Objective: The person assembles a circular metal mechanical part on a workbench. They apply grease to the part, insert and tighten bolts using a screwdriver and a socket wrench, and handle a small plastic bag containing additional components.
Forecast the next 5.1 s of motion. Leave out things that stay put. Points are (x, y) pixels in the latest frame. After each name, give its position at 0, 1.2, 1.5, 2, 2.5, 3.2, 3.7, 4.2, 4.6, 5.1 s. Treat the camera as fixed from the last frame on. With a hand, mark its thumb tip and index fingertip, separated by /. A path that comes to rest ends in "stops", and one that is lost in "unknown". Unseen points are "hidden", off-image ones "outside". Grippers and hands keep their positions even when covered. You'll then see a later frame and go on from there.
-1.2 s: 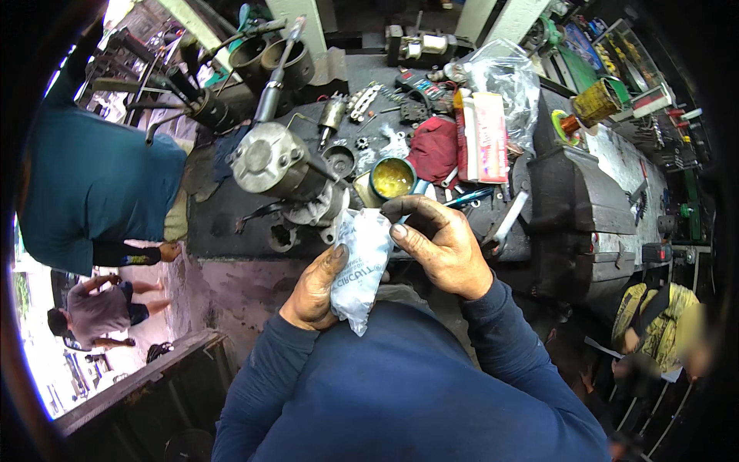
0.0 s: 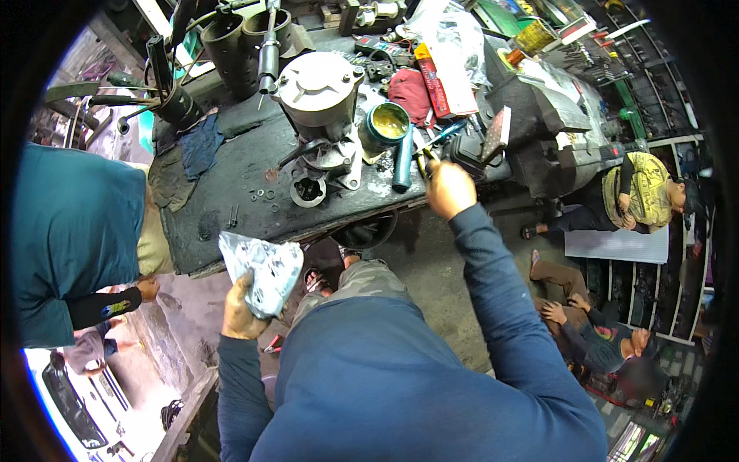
small printed plastic bag of parts: (266, 271) (259, 185) (243, 192) (244, 177) (254, 201) (254, 201) (255, 200) (240, 210) (235, 222) (234, 221)
blue-handled pointed tool: (446, 134) (282, 227) (265, 211) hidden hidden hidden (247, 86) (236, 134) (233, 157) (233, 157)
left hand: (244, 267)/(269, 259) (242, 188)/(254, 183) (214, 189)/(218, 177) (228, 165)/(228, 171) (232, 175)/(236, 174) (230, 178)/(235, 181) (240, 182)/(244, 185) (221, 192)/(226, 187) (223, 199)/(229, 194) (216, 210)/(222, 202)
right hand: (428, 179)/(429, 174) (305, 245)/(294, 223) (267, 219)/(275, 215) (240, 195)/(250, 190) (231, 178)/(244, 178) (224, 164)/(237, 159) (252, 98)/(262, 96) (241, 148)/(246, 138) (230, 213)/(239, 198) (244, 202)/(248, 193)

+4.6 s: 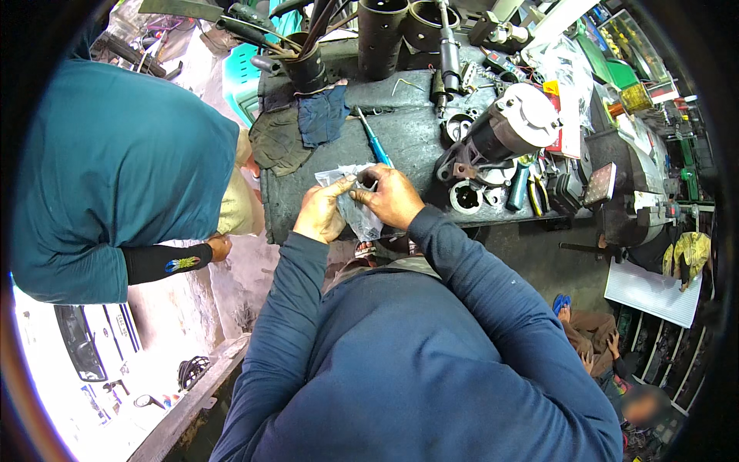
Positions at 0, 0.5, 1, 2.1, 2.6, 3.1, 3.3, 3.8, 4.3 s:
small printed plastic bag of parts: (356, 203) (354, 202) (358, 204) (357, 200) (366, 196) (367, 179) (369, 196) (361, 196) (378, 196)
blue-handled pointed tool: (373, 140) (373, 140) (373, 140) (370, 133) (383, 191) (380, 150) (379, 137) (385, 143) (387, 148)
left hand: (348, 177)/(354, 174) (335, 186)/(344, 179) (334, 194)/(340, 171) (349, 193)/(347, 186) (354, 183)/(355, 178) (358, 177)/(359, 164) (357, 177)/(354, 172) (349, 181)/(348, 175) (364, 199)/(370, 198)
right hand: (353, 193)/(363, 179) (372, 186)/(376, 178) (375, 167)/(376, 164) (370, 141)/(383, 132) (383, 199)/(390, 202) (373, 184)/(381, 180) (377, 151)/(383, 149) (375, 148)/(386, 148) (378, 182)/(376, 191)

